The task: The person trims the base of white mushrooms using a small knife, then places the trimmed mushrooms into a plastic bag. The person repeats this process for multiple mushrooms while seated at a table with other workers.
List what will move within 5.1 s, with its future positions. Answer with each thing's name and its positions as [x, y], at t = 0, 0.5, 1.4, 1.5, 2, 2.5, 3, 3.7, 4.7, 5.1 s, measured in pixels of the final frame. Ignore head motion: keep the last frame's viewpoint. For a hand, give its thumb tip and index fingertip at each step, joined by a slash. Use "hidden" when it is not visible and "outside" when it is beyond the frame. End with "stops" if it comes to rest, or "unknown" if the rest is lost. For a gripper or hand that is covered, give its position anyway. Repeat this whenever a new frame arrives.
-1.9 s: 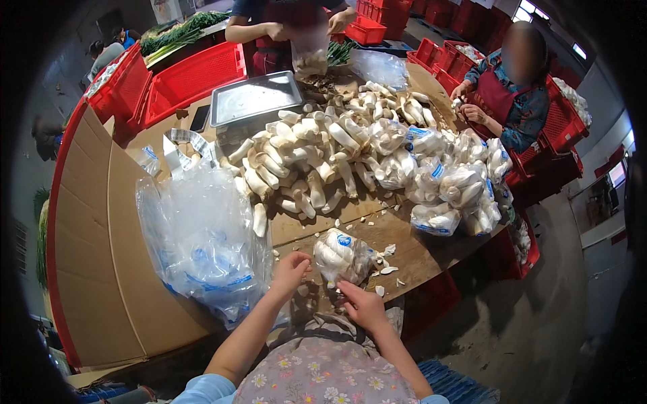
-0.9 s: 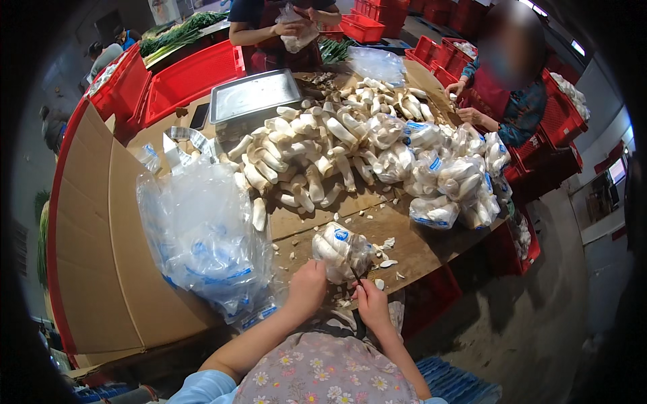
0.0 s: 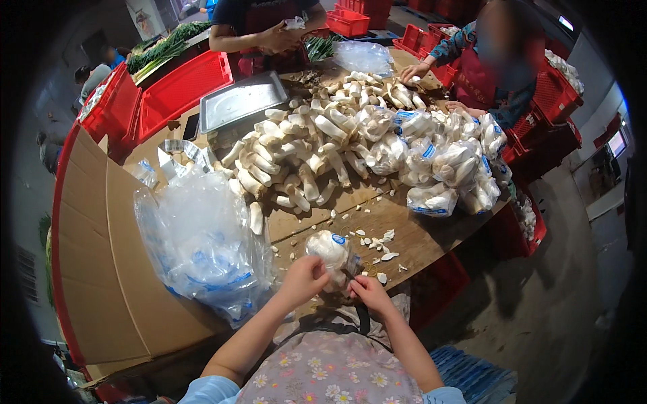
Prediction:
small dark knife: [362, 276] [366, 282] [348, 281] [348, 282] [340, 286] [338, 284] [367, 273] hidden [398, 277] [390, 280]
clear plastic mushroom bag with blue print: [333, 260] [325, 268] [344, 271] [343, 272] [343, 271] [342, 269] [339, 267] [328, 267] [355, 247] [357, 246]
left hand: [324, 276]/[319, 272] [306, 290]/[303, 282] [337, 269]/[336, 272] [337, 269]/[335, 273] [331, 268]/[330, 270] [334, 271]/[333, 271] [321, 263]/[320, 264] [324, 279]/[322, 267] [317, 285]/[313, 278] [353, 284]/[347, 278]
right hand: [351, 283]/[348, 291] [366, 291]/[362, 296] [350, 293]/[347, 301] [347, 293]/[347, 300] [342, 295]/[342, 303] [340, 291]/[338, 300] [365, 284]/[359, 292] [333, 278]/[337, 258] [384, 280]/[386, 277] [374, 285]/[379, 279]

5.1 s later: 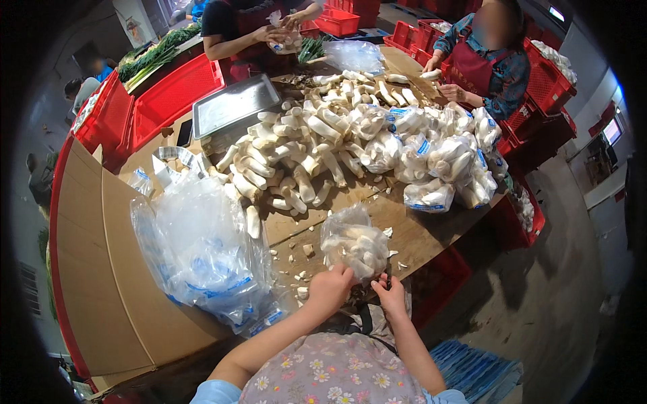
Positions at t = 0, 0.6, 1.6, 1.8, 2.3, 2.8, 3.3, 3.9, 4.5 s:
small dark knife: [389, 278] [399, 264] [408, 251] [401, 264] [402, 270] [382, 270] [345, 279] [373, 271] [370, 272]
clear plastic mushroom bag with blue print: [355, 245] [355, 258] [186, 243] [198, 240] [196, 240] [197, 243] hidden hidden hidden
thick white king oyster mushroom: hidden hidden [304, 243] [304, 243] [304, 243] [308, 241] [329, 268] [337, 282] [335, 286]
left hand: [353, 284]/[346, 278] [334, 249]/[332, 252] [122, 277]/[116, 274] [174, 271]/[158, 250] [228, 262]/[213, 249] [298, 254]/[298, 245] [334, 282]/[322, 270] [344, 295]/[336, 289] [338, 294]/[341, 296]
right hand: [373, 284]/[379, 277] [380, 268]/[383, 273] [398, 252]/[396, 255] [390, 268]/[389, 271] [392, 274]/[390, 276] [375, 278]/[371, 278] [355, 288]/[354, 278] [377, 279]/[378, 274] [375, 281]/[376, 280]

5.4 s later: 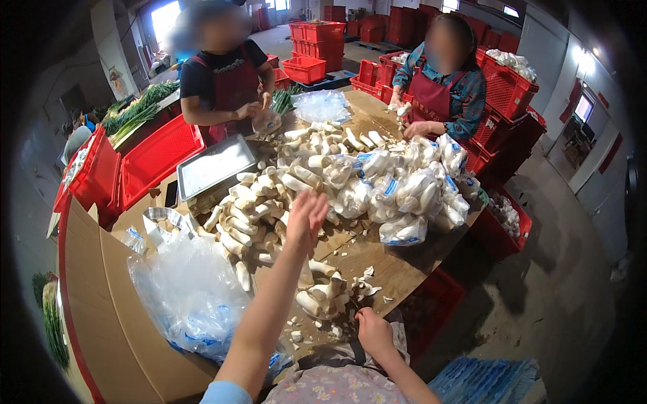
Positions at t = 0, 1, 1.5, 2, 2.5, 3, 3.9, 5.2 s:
small dark knife: hidden [356, 317] [355, 310] [346, 311] [353, 304] [350, 308] [328, 316] [319, 317]
long white king oyster mushroom: [304, 273] [303, 276] [321, 302] [333, 313] [325, 316] [322, 319] [323, 319] [317, 319]
left hand: [313, 199]/[309, 191] [300, 274]/[306, 265] [329, 302]/[326, 295] [342, 322]/[334, 311] [332, 325]/[326, 315] [326, 328]/[319, 318] [330, 332]/[314, 317] [322, 327]/[301, 309]
right hand: [359, 316]/[361, 315] [359, 319]/[358, 320] [358, 314]/[358, 313] [355, 315]/[359, 314] [353, 312]/[355, 314] [346, 317]/[347, 318] [338, 319]/[341, 320] [330, 322]/[332, 323]

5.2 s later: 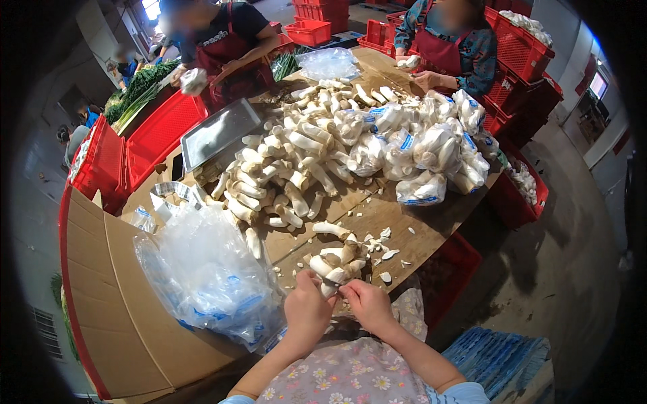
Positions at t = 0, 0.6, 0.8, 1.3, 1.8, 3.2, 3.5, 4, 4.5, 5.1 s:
small dark knife: [332, 284] [331, 282] [373, 265] [337, 283] [345, 281] [377, 268] [382, 271] [377, 273] [373, 280] [383, 272]
long white king oyster mushroom: [330, 286] [328, 283] [327, 284] [327, 293] [325, 295] [293, 141] hidden hidden hidden hidden
curved white king oyster mushroom: [331, 230] [331, 230] [331, 230] [331, 230] [331, 230] [331, 230] [331, 230] [335, 231] [322, 234] [328, 254]
left hand: [336, 295]/[312, 276] [333, 296]/[314, 280] [331, 291]/[318, 279] [321, 278]/[337, 280] [320, 281]/[339, 285] [283, 142]/[305, 139] [309, 168]/[311, 163] [327, 236]/[329, 228] [318, 233]/[331, 230] [333, 253]/[336, 247]
right hand: [343, 289]/[345, 291] [346, 285]/[349, 289] [374, 269]/[375, 277] [347, 287]/[347, 290] [354, 282]/[352, 285] [380, 272]/[378, 284] [388, 276]/[386, 288] [383, 277]/[381, 290] [378, 276]/[375, 289] [360, 274]/[364, 262]

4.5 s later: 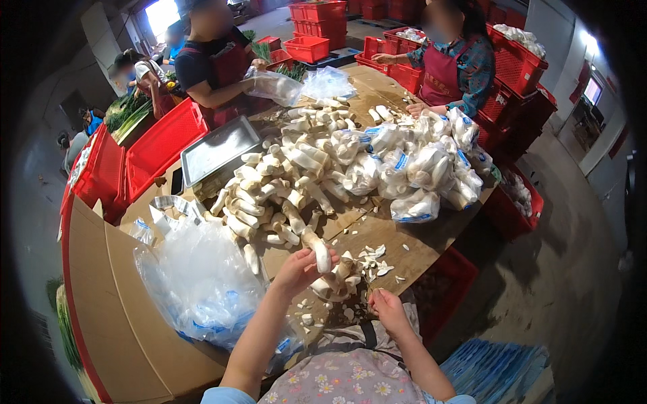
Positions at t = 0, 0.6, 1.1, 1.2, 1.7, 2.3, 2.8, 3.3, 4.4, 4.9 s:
small dark knife: [368, 295] [378, 288] [366, 277] [373, 277] hidden hidden hidden hidden hidden hidden
curved white king oyster mushroom: [318, 251] [324, 270] [338, 280] [344, 283] [361, 295] hidden hidden hidden hidden hidden
left hand: [314, 250]/[327, 248] [329, 269]/[333, 264] [342, 282]/[340, 270] [351, 282]/[349, 270] [367, 299]/[370, 285] [359, 292]/[362, 285] [363, 294]/[367, 297] [368, 288]/[370, 290] [330, 319]/[309, 302] [325, 319]/[306, 305]
right hand: [374, 291]/[370, 304] [355, 289]/[359, 278] [351, 293]/[359, 275] [360, 290]/[366, 276] [370, 285]/[373, 281] [361, 288]/[363, 285] [367, 287]/[371, 287] [368, 290]/[371, 283] [393, 271]/[394, 267] [390, 272]/[389, 268]

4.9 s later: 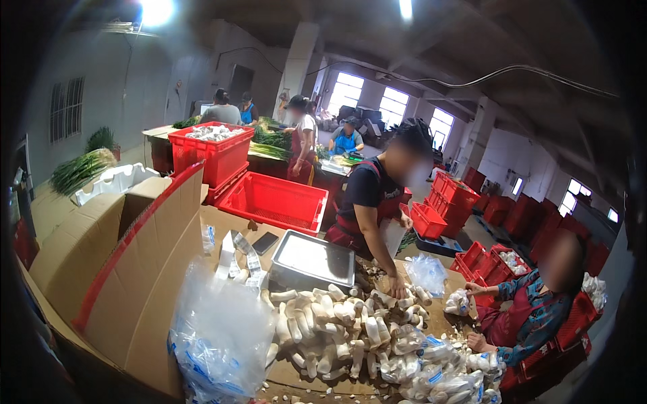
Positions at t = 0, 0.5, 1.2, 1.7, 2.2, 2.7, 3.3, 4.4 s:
left hand: outside outside outside outside outside outside outside [292, 398]/[287, 397]

